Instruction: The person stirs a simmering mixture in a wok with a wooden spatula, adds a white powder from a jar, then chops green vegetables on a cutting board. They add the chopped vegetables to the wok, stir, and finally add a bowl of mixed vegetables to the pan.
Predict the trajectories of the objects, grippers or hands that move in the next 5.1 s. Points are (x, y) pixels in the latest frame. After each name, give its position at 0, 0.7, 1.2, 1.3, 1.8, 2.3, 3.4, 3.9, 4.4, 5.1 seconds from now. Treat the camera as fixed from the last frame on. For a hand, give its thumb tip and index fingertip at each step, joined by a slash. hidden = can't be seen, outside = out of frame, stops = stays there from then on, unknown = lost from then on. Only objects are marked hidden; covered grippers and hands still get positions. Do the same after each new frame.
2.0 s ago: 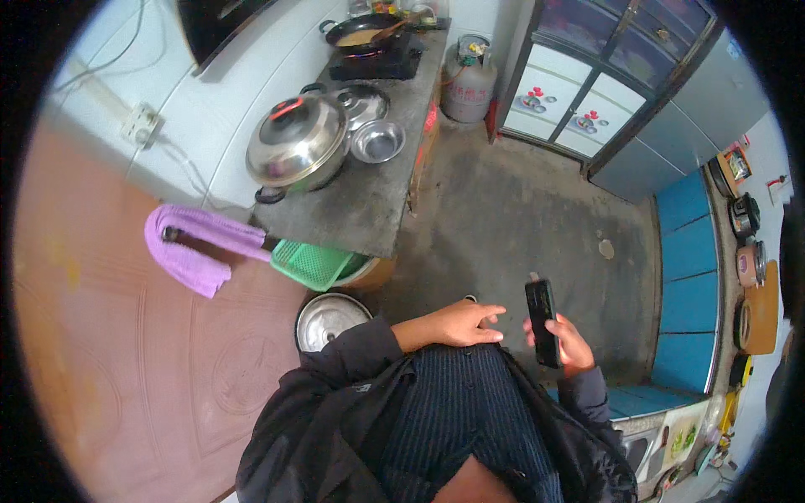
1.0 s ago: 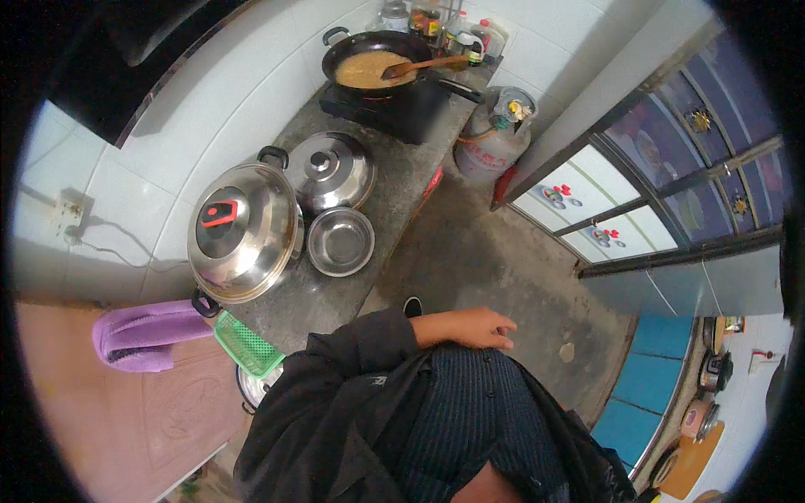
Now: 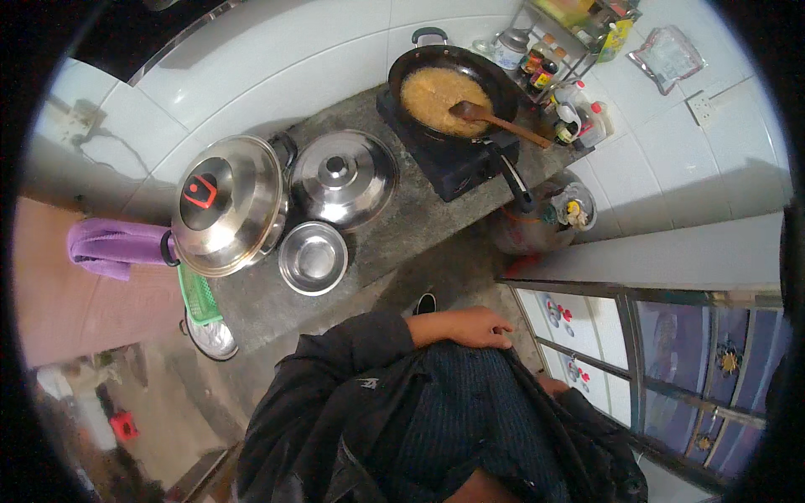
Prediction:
wooden spatula: (497, 122) (497, 122) (497, 122) (497, 127) (516, 125) (449, 102) (466, 93) (496, 112) (512, 123) (501, 127)
left hand: (507, 348)/(511, 332) (472, 302)/(468, 289) (318, 284)/(328, 289) (314, 283)/(324, 289) (328, 286)/(335, 289) (384, 294)/(390, 296) (371, 288)/(377, 292) (379, 294)/(384, 297) (390, 292)/(395, 297) (441, 293)/(444, 299)
right hand: (518, 391)/(515, 386) (519, 357)/(517, 354) (557, 173)/(563, 157) (537, 153)/(543, 131) (550, 125)/(544, 118) (486, 106)/(480, 101) (498, 97)/(490, 90) (525, 116)/(518, 107) (544, 132)/(538, 123) (516, 73)/(519, 73)

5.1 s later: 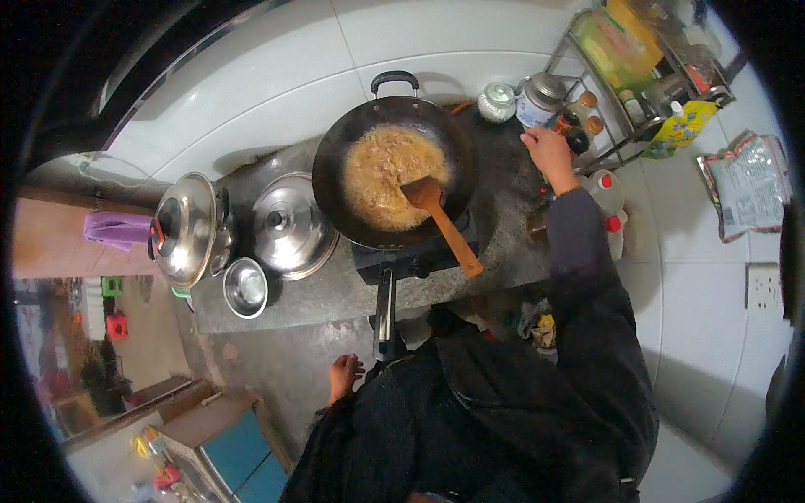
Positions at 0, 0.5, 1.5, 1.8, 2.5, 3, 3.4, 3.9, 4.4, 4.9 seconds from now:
clear glass jar lid: (499, 97) (495, 94) (494, 95) (493, 96) (497, 150) stops
left hand: (352, 355)/(357, 359) (348, 379)/(348, 386) (357, 372)/(354, 372) (357, 384)/(352, 384) (362, 372)/(358, 371) (361, 383)/(355, 382) (359, 383)/(354, 382) (363, 376)/(357, 377) (365, 373)/(358, 371) (365, 369)/(358, 374)
right hand: (523, 136)/(530, 135) (493, 107)/(502, 86) (498, 98)/(499, 85) (491, 99)/(495, 89) (491, 157)/(496, 145) (511, 96)/(514, 96) (503, 95)/(507, 96) (513, 102)/(514, 105) (516, 107)/(515, 112) (516, 114)/(519, 115)

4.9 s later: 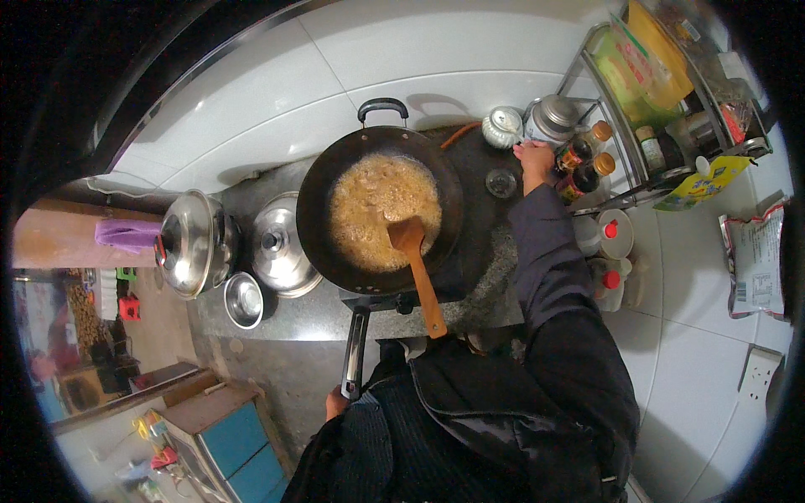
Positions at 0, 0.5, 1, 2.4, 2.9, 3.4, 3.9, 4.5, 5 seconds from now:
small white spoon: (509, 130) (511, 128) (513, 128) (426, 167) (514, 123) (508, 126) (510, 126) (429, 157) (508, 126)
left hand: (351, 387)/(345, 390) (351, 390)/(348, 390) (352, 389)/(348, 387) (356, 376)/(357, 377) (351, 390)/(351, 393) (353, 396)/(352, 397) (353, 388)/(351, 389) (356, 381)/(356, 382) (355, 386)/(357, 388)
right hand: (525, 139)/(528, 140) (528, 136)/(531, 139) (532, 135)/(533, 137) (458, 175)/(462, 175) (529, 123)/(534, 127) (518, 128)/(516, 131) (532, 130)/(534, 131) (468, 160)/(470, 162) (533, 130)/(532, 131)

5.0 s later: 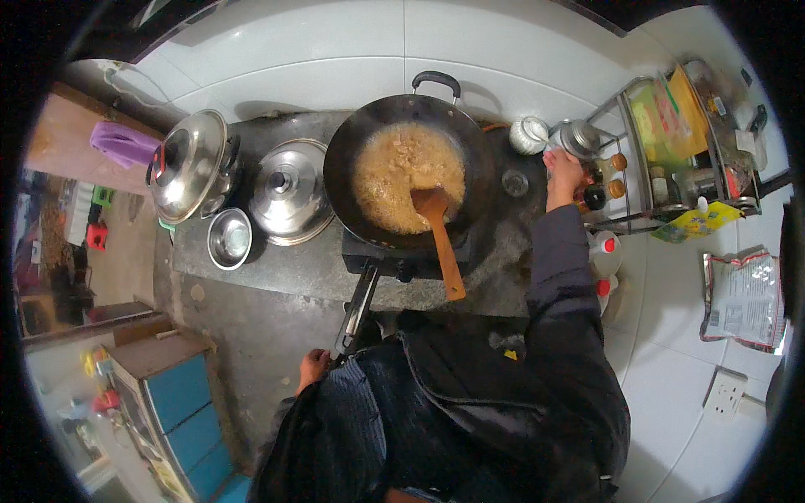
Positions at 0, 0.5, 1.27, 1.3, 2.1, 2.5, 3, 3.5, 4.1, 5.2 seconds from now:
wooden spatula: (440, 236) (440, 236) (456, 173) (451, 165) (420, 157) (462, 216) (414, 172) (424, 153) (450, 166) (405, 171)
right hand: (557, 145)/(555, 147) (480, 212)/(498, 189) (488, 197)/(488, 182) (483, 185)/(484, 172) (453, 176)/(455, 170) (502, 222)/(503, 214) (454, 190)/(461, 191) (449, 173)/(456, 172) (488, 182)/(489, 175) (442, 187)/(439, 177)

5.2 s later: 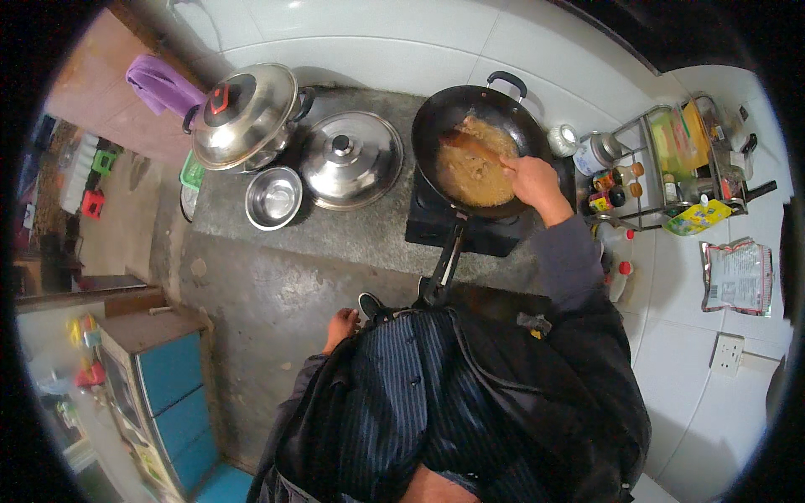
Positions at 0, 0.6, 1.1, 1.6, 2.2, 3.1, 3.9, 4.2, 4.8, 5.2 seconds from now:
wooden spatula: (479, 151) (532, 144) (538, 171) (503, 159) (515, 174) (529, 152) (513, 197) (493, 165) (490, 141) (515, 161)
right hand: (513, 168)/(509, 160) (545, 167)/(543, 156) (560, 191)/(556, 179) (536, 179)/(534, 171) (550, 194)/(545, 182) (544, 185)/(542, 171) (544, 222)/(539, 206) (527, 199)/(522, 184) (519, 171)/(513, 157) (539, 193)/(538, 181)

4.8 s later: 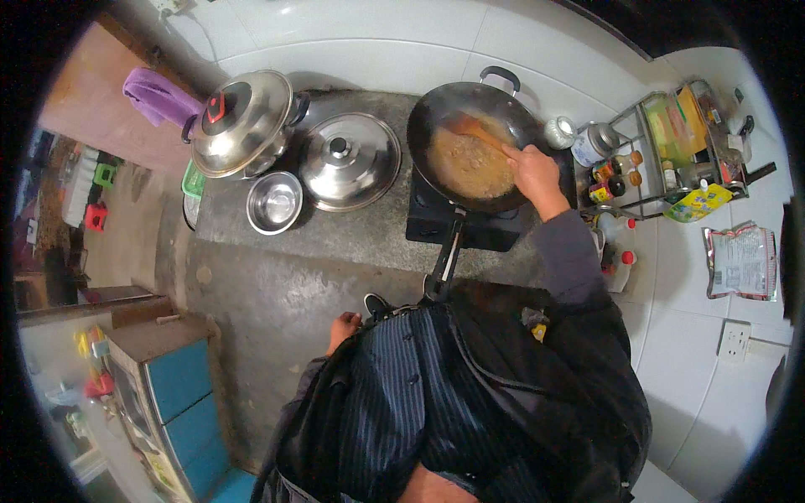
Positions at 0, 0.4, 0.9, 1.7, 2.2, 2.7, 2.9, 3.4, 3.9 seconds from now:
wooden spatula: (484, 136) (510, 154) (527, 189) (487, 180) (494, 153) (513, 163) (500, 174) (502, 162) (470, 152)
right hand: (514, 163)/(508, 150) (536, 185)/(534, 173) (561, 213)/(557, 199) (525, 207)/(518, 194) (519, 189)/(515, 175) (535, 196)/(534, 179) (527, 211)/(525, 194) (532, 196)/(528, 180) (513, 182)/(504, 167)

